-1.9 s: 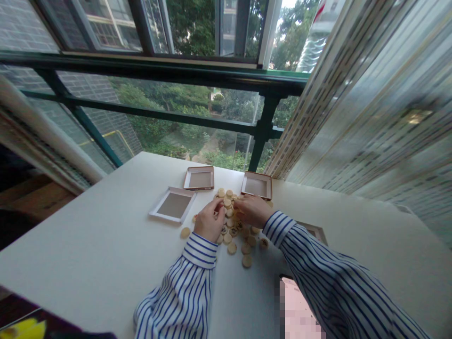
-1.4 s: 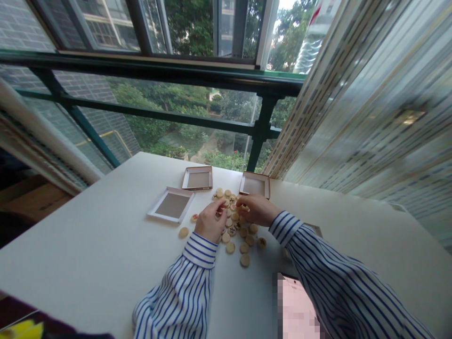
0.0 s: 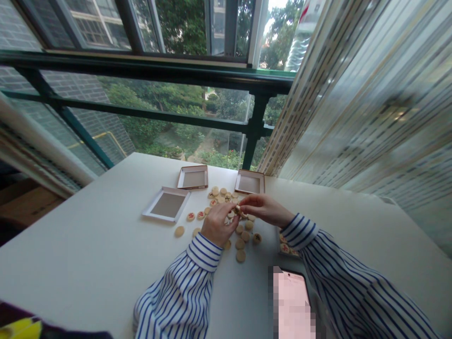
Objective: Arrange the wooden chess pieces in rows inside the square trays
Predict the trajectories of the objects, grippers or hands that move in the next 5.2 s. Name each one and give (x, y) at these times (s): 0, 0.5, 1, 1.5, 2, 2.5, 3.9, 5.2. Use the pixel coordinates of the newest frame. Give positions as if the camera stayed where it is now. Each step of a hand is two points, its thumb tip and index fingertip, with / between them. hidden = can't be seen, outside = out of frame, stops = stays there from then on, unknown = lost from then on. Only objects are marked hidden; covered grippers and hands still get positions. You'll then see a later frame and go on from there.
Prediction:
wooden chess piece with black character: (237, 209) (239, 210) (254, 202) (254, 204) (253, 204) hidden hidden hidden
wooden chess piece with red character: hidden hidden hidden hidden hidden hidden (230, 199) (252, 193)
left hand: (236, 215)/(237, 205) (238, 216)/(239, 205) (229, 208)/(227, 199) (227, 206)/(225, 199) (226, 206)/(223, 200) (222, 207)/(222, 200) (211, 205)/(215, 199) (220, 204)/(223, 198)
right hand: (241, 210)/(238, 208) (241, 209)/(239, 209) (258, 201)/(255, 202) (258, 206)/(254, 207) (257, 207)/(255, 207) (256, 206)/(254, 207) (228, 206)/(231, 203) (250, 196)/(251, 194)

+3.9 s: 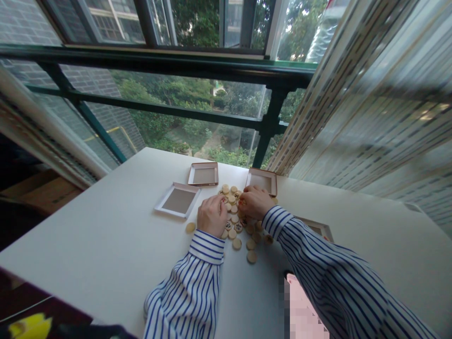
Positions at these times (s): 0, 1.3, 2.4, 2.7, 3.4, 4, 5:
wooden chess piece with red character: (241, 198) (265, 193) (307, 211) (315, 215) (315, 218) stops
left hand: (222, 203)/(226, 197) (231, 203)/(235, 197) (285, 209)/(284, 202) (301, 209)/(298, 205) (319, 218)/(317, 222) (320, 218)/(316, 219) (322, 219)/(314, 223)
right hand: (239, 205)/(241, 202) (263, 197)/(264, 194) (310, 217)/(305, 209) (319, 223)/(314, 217) (318, 227)/(314, 221) (321, 224)/(317, 216) (322, 228)/(315, 221)

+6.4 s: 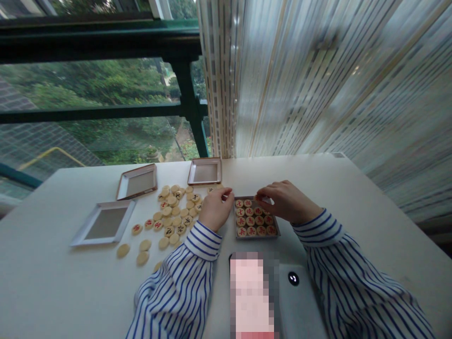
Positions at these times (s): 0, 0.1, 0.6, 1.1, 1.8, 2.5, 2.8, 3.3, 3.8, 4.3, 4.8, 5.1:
left hand: (232, 194)/(232, 191) (233, 196)/(233, 192) (236, 200)/(234, 195) (236, 201)/(235, 196) (236, 201)/(237, 199) stops

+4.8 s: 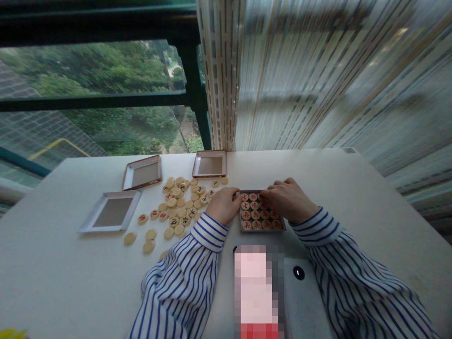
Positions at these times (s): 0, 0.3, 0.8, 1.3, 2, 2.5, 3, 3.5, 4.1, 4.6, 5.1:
left hand: (242, 195)/(241, 193) (242, 195)/(242, 193) (242, 195)/(242, 193) (241, 195)/(241, 190) (243, 196)/(245, 196) (243, 195)/(244, 194) (237, 187)/(239, 183) (234, 186)/(235, 181) (203, 200)/(206, 194) (175, 208)/(179, 200) (157, 209)/(163, 202)
right hand: (265, 199)/(267, 201) (265, 199)/(266, 200) (266, 198)/(266, 199) (271, 192)/(271, 191) (278, 195)/(278, 197) (279, 193)/(276, 191) (281, 189)/(278, 186) (275, 190)/(268, 186) (268, 195)/(260, 189) (250, 198)/(244, 193) (229, 199)/(226, 194)

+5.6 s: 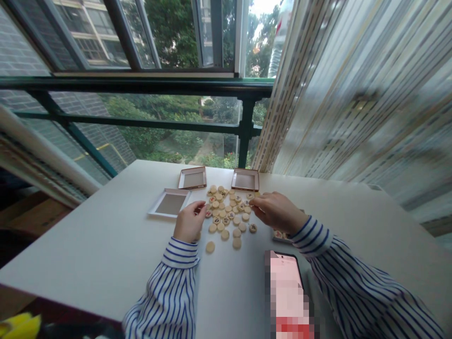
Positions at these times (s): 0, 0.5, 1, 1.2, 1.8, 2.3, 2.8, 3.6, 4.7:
wooden chess piece with red character: (208, 214) (207, 214) (207, 214) (207, 213) (208, 214) (207, 215) (207, 210) (211, 209) (230, 211)
left hand: (208, 206)/(207, 203) (208, 213)/(207, 209) (208, 215)/(207, 211) (208, 215)/(207, 210) (208, 216)/(207, 210) (209, 216)/(207, 211) (208, 213)/(207, 207) (211, 214)/(210, 207) (230, 216)/(230, 208)
right hand: (255, 208)/(254, 209) (243, 210)/(244, 212) (228, 212)/(230, 214) (224, 213)/(226, 215) (220, 213)/(221, 213) (220, 213)/(221, 213) (224, 213)/(224, 213) (235, 212)/(236, 212) (262, 204)/(256, 199)

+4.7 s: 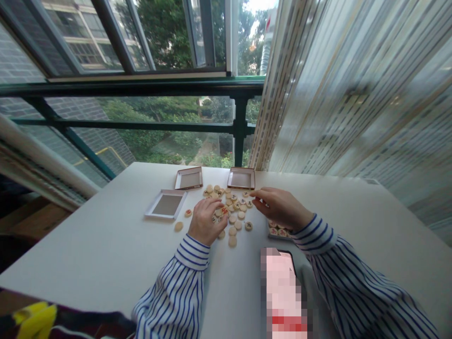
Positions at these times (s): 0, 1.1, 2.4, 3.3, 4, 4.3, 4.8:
wooden chess piece with red character: (225, 210) (259, 205) (282, 200) stops
left hand: (224, 214)/(224, 207) (259, 210)/(260, 202) (282, 206)/(281, 200) (285, 205)/(283, 200) (282, 199)/(282, 196) (281, 198)/(283, 196) (285, 198)/(285, 198)
right hand: (255, 202)/(250, 197) (284, 203)/(277, 199) (294, 201)/(288, 201) (289, 201)/(283, 197) (289, 202)/(284, 197) (288, 203)/(284, 198) (286, 204)/(283, 201)

